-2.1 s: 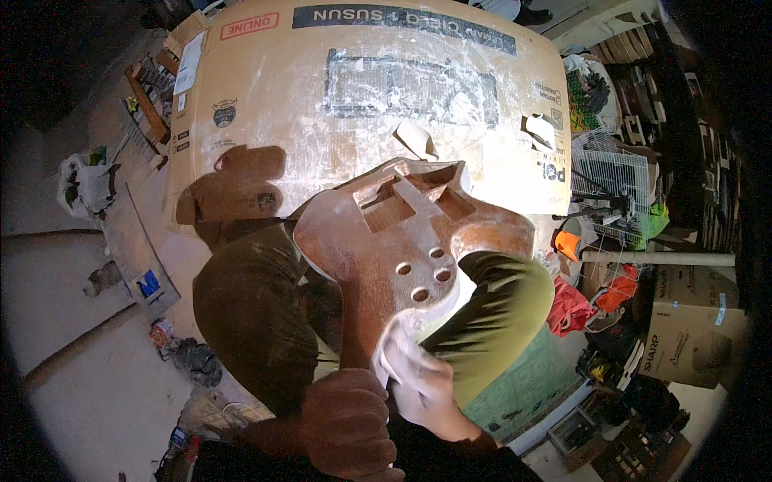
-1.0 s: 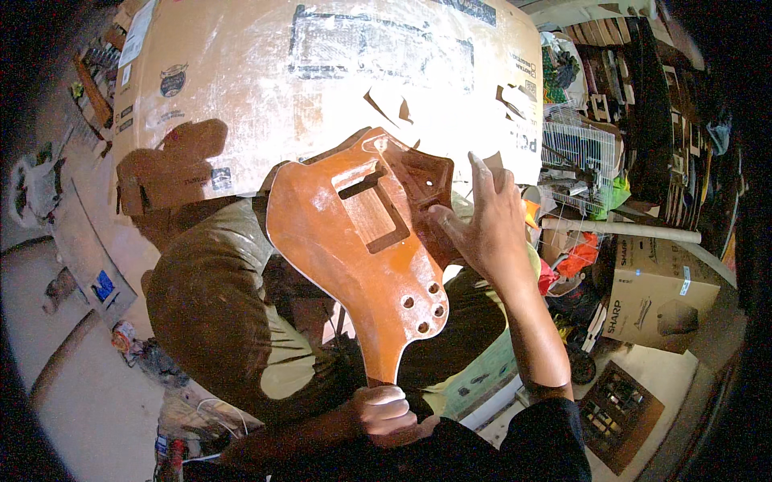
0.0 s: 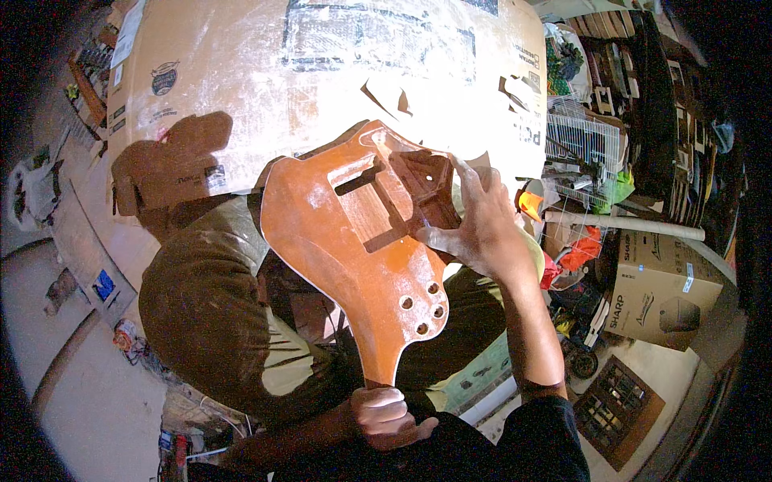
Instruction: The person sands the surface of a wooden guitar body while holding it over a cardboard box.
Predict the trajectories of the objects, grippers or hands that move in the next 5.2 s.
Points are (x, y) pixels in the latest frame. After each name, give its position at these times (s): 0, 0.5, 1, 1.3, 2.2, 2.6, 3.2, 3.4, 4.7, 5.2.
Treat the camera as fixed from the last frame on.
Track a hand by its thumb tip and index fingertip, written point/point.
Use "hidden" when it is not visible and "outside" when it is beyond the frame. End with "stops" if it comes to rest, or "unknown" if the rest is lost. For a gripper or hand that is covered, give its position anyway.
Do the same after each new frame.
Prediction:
wooden guitar body: (363, 230) (363, 231) (362, 230) (365, 230) (448, 299) (442, 284) (429, 285) (425, 285) (441, 263) (352, 124)
folded sandpaper piece: (478, 165) (456, 158) (489, 139) (495, 212) (361, 299) (360, 335) (370, 363) (371, 342) (370, 244) (452, 243)
left hand: (419, 411)/(432, 418) (422, 412)/(428, 418) (425, 414)/(406, 423) (430, 414)/(389, 424) (403, 451)/(375, 445) (385, 466)/(374, 428) (319, 459)/(324, 397) (295, 466)/(318, 397) (278, 340)/(270, 329) (234, 36)/(110, 105)
right hand: (426, 239)/(460, 159) (414, 238)/(439, 154) (441, 210)/(465, 147) (486, 234)/(506, 197) (370, 338)/(361, 311) (372, 356)/(354, 339) (367, 369)/(343, 356) (370, 361)/(341, 352) (406, 286)/(402, 245) (456, 260)/(468, 232)

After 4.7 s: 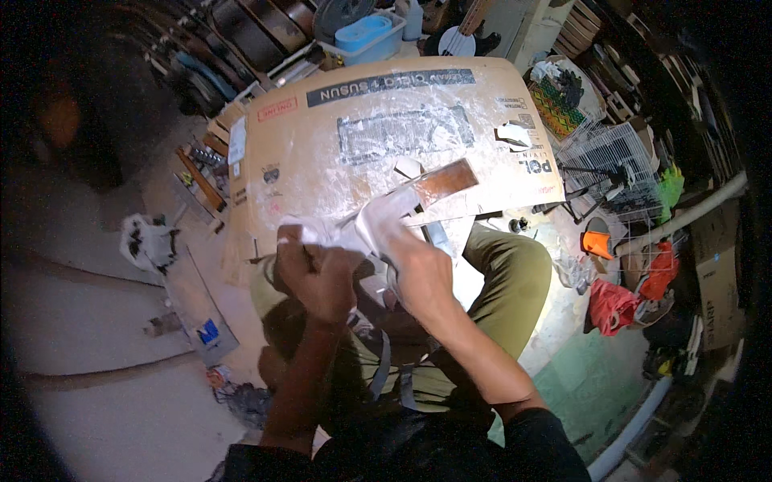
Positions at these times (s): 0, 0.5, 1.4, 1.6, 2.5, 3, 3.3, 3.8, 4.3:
wooden guitar body: (384, 213) (359, 178) (351, 171) (345, 170) (376, 198) (346, 171) (344, 169) (352, 166) (365, 199)
folded sandpaper piece: (365, 225) (449, 244) (447, 238) (445, 239) (360, 219) (351, 218) (362, 233) (351, 220) hidden
left hand: (307, 242)/(305, 239) (295, 146)/(249, 170) (301, 147)/(270, 161) (245, 145)/(222, 149) (312, 246)/(316, 241) (313, 252)/(314, 256) (304, 250)/(310, 248) (293, 239)/(305, 249) (257, 239)/(273, 236)
right hand: (399, 258)/(381, 223) (461, 259)/(457, 232) (456, 256)/(449, 229) (456, 259)/(449, 230) (386, 264)/(370, 225) (384, 275)/(366, 213) (386, 274)/(367, 211) (380, 270)/(363, 208) (341, 259)/(342, 231)

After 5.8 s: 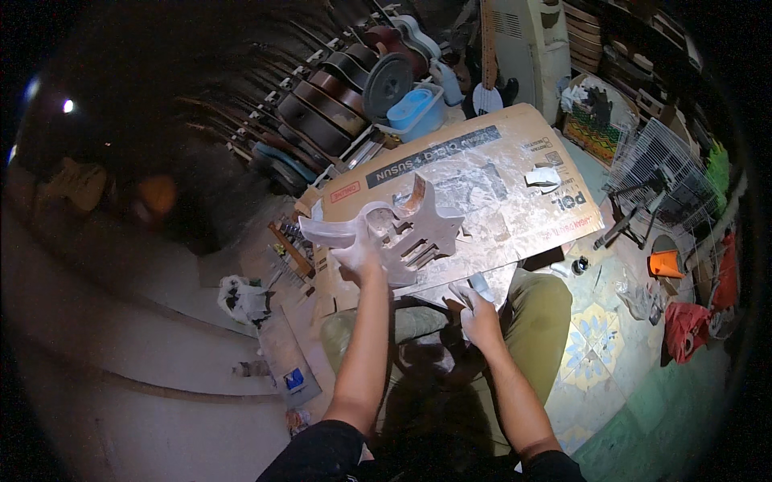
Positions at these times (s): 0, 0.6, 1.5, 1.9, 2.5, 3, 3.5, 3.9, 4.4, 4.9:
wooden guitar body: (396, 234) (398, 235) (395, 251) (394, 249) (417, 230) (426, 220) (435, 214) (435, 218) (420, 231) (379, 250)
folded sandpaper piece: (460, 295) (458, 300) (464, 299) (477, 293) (482, 300) (485, 298) (484, 296) (486, 296) (444, 281) (379, 259)
left hand: (353, 218)/(335, 232) (366, 227)/(321, 225) (372, 233)/(325, 209) (355, 221)/(338, 209) (394, 189)/(372, 186) (395, 188)/(382, 185) (400, 192)/(394, 190) (396, 183)/(390, 185) (384, 185)/(363, 182) (325, 243)/(345, 251)
right hand: (466, 310)/(459, 289) (466, 313)/(457, 292) (477, 312)/(458, 295) (487, 311)/(467, 293) (486, 310)/(474, 303) (484, 304)/(475, 298) (484, 302)/(474, 296) (486, 304)/(476, 297) (501, 308)/(489, 299) (402, 294)/(384, 259)

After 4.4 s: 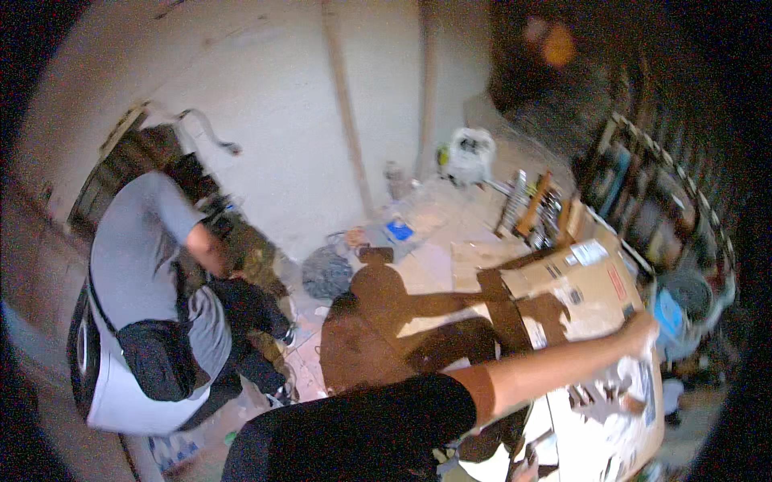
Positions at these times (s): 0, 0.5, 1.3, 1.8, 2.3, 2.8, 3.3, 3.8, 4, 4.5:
wooden guitar body: (603, 390) (618, 398) (619, 395) (612, 382) (606, 367) (602, 367) (609, 381) (601, 386) (611, 402) (603, 405)
folded sandpaper piece: (564, 421) (601, 384) (594, 380) (640, 436) (563, 448) (568, 444) (566, 441) (566, 444) (562, 456) (552, 467)
left hand: (641, 353)/(643, 332) (628, 348)/(618, 364) (622, 364)/(632, 361) (625, 333)/(627, 314) (625, 318)/(616, 296) (611, 329)/(607, 315) (627, 322)/(629, 298) (607, 356)/(606, 345) (619, 356)/(614, 360) (582, 384)/(585, 383)
right hand: (524, 457)/(530, 445) (574, 410)/(602, 389) (570, 406)/(595, 381) (621, 450)/(644, 431) (552, 461)/(568, 444) (562, 446)/(573, 436) (554, 451)/(568, 437) (555, 453)/(569, 440) (551, 468)/(568, 452) (542, 480)/(559, 463)

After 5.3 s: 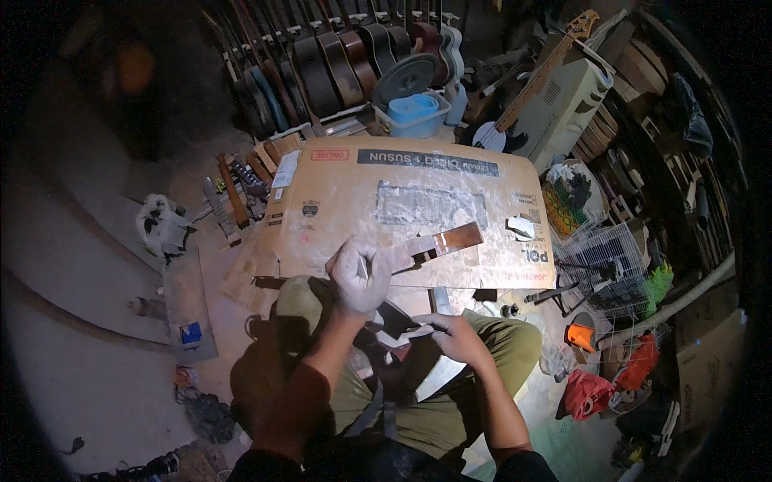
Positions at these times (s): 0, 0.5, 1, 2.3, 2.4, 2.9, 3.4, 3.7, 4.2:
wooden guitar body: (413, 251) (398, 226) (389, 223) (398, 235) (396, 234) (396, 237) (413, 245) (405, 271) (397, 255)
folded sandpaper piece: (421, 330) (423, 323) (422, 329) (412, 332) (414, 332) (416, 331) (422, 325) (430, 321) (463, 281)
left hand: (376, 249)/(370, 258) (373, 205)/(333, 204) (344, 177)/(316, 169) (329, 176)/(333, 176) (330, 177)/(335, 176) (344, 201)/(344, 192) (374, 229)/(370, 228) (383, 245)/(384, 244) (360, 252)/(374, 237)
right hand: (433, 336)/(416, 317) (435, 329)/(427, 318) (432, 336)/(422, 325) (424, 336)/(416, 324) (424, 334)/(417, 325) (427, 337)/(420, 322) (436, 327)/(425, 316) (440, 325)/(429, 316) (463, 305)/(455, 269)

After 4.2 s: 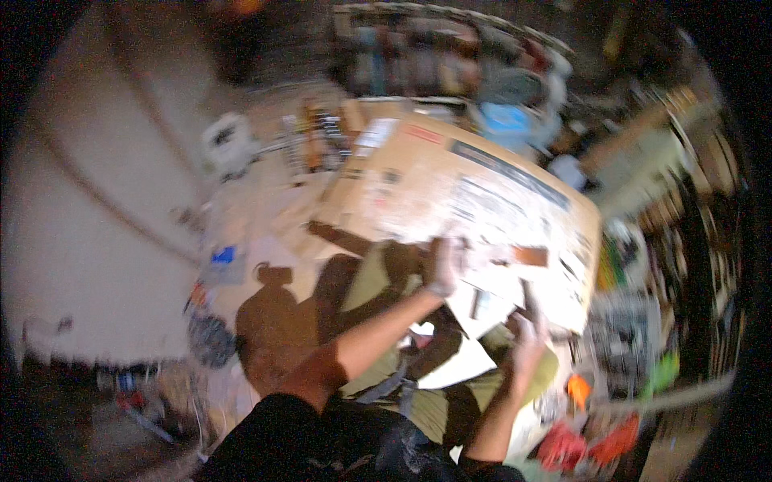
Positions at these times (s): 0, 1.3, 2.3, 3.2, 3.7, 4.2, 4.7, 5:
wooden guitar body: (489, 255) (500, 235) (472, 215) (474, 211) (502, 226) (487, 252) (472, 279) (463, 284)
folded sandpaper piece: (527, 301) (519, 338) (472, 317) (475, 313) (472, 313) (471, 318) (449, 326) (452, 330)
left hand: (459, 239)/(472, 232) (459, 194)/(456, 188) (453, 167)/(427, 159) (450, 156)/(438, 147) (484, 140)/(487, 141) (431, 220)/(441, 200) (390, 310)/(395, 296) (384, 325)/(396, 312)
right hand: (519, 323)/(524, 288) (516, 366)/(521, 330) (478, 327)/(477, 311) (475, 323)/(475, 305) (474, 323)/(472, 306) (474, 329)/(471, 312) (452, 338)/(450, 326) (457, 335)/(458, 322)

